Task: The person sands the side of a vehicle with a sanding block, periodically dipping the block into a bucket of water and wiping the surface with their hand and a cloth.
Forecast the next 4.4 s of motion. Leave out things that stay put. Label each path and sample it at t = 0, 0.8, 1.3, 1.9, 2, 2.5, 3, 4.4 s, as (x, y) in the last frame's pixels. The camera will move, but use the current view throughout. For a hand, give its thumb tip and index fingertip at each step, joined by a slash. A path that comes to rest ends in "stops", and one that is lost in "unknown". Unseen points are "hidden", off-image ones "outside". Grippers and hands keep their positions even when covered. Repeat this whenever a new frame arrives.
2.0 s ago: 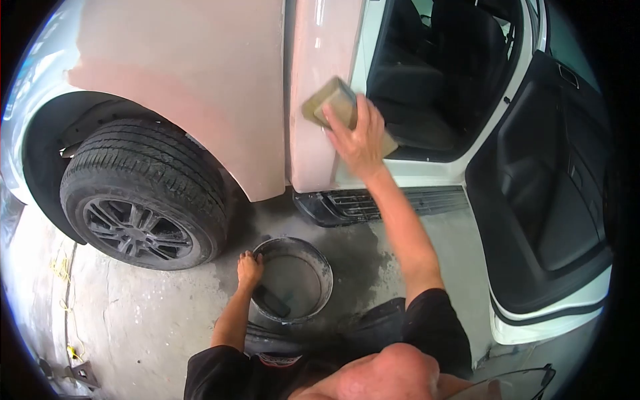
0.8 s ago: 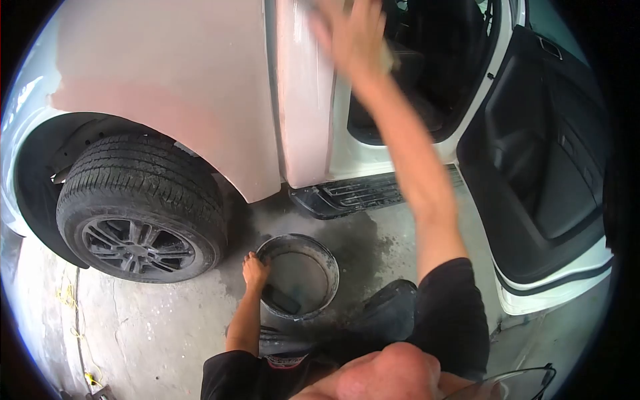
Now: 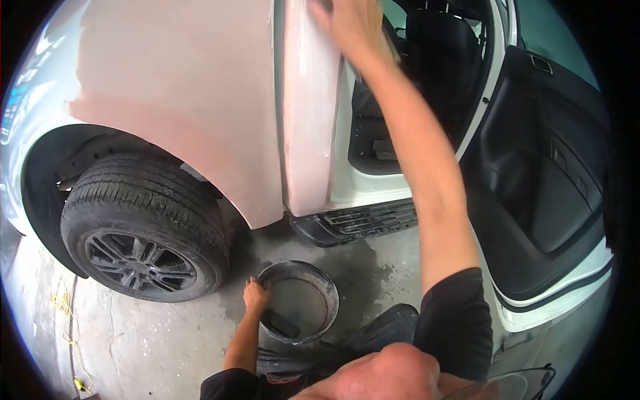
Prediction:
tan sanding block with sandpaper: (362, 20) (326, 118) (328, 101) (369, 67) (328, 128) (334, 149) (343, 142) (336, 102)
right hand: (316, 15)/outside (308, 111)/(292, 93) (308, 104)/(296, 85) (311, 66)/(302, 41) (315, 130)/(300, 116) (319, 144)/(306, 129) (324, 142)/(317, 124) (314, 101)/(302, 76)

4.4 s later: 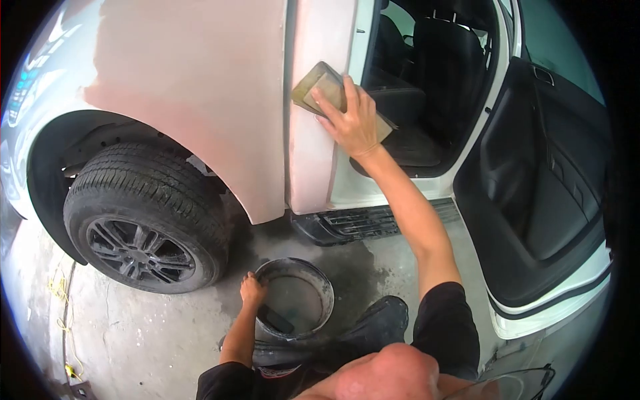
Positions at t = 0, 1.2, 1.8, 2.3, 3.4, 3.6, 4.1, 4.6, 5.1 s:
tan sanding block with sandpaper: (340, 104) hidden (324, 145) (339, 144) (370, 51) (363, 54) (346, 69) (331, 103) (331, 140)
right hand: (320, 102)/(310, 78) outside (316, 147)/(295, 139) (322, 143)/(309, 133) (335, 46)/(336, 23) (334, 51)/(337, 23) (326, 75)/(319, 50) (312, 107)/(299, 91) (315, 143)/(301, 134)

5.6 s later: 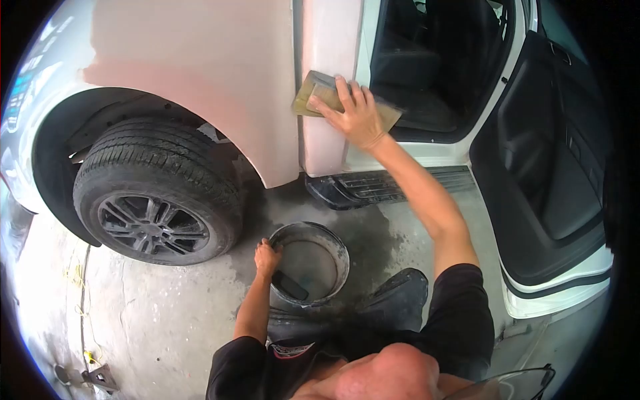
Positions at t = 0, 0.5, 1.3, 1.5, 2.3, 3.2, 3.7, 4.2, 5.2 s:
tan sanding block with sandpaper: (344, 103) (347, 81) (358, 11) (366, 46) (354, 59) (386, 4) (384, 192) (380, 216) (368, 208)
left hand: (281, 248)/(267, 244) (281, 246)/(266, 242) (282, 245)/(266, 241) (282, 247)/(266, 242) (285, 247)/(268, 241) (284, 245)/(267, 241) (313, 268)/(306, 266) (307, 268)/(303, 266) outside
right hand: (330, 103)/(309, 93) (326, 87)/(310, 71) (330, 15)/outside (343, 57)/(336, 27) (334, 66)/(323, 44) outside (372, 195)/(384, 174) (371, 222)/(377, 200) (359, 214)/(365, 191)

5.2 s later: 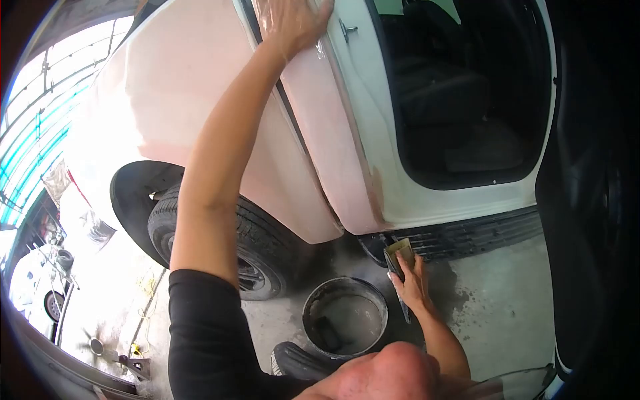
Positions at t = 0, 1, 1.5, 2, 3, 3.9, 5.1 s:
tan sanding block with sandpaper: (402, 270) (384, 272) (393, 270) (388, 272) (388, 272) (404, 276) (411, 285)
left hand: outside (376, 218)/(355, 179) outside (372, 150)/(334, 114) (363, 95)/(326, 50) (360, 325)/(363, 314) (362, 340)/(362, 337)
right hand: (392, 276)/(399, 252) (374, 280)/(380, 255) (383, 277)/(391, 253) (377, 279)/(384, 255) (378, 279)/(385, 255) (394, 282)/(402, 258) (398, 289)/(406, 265)

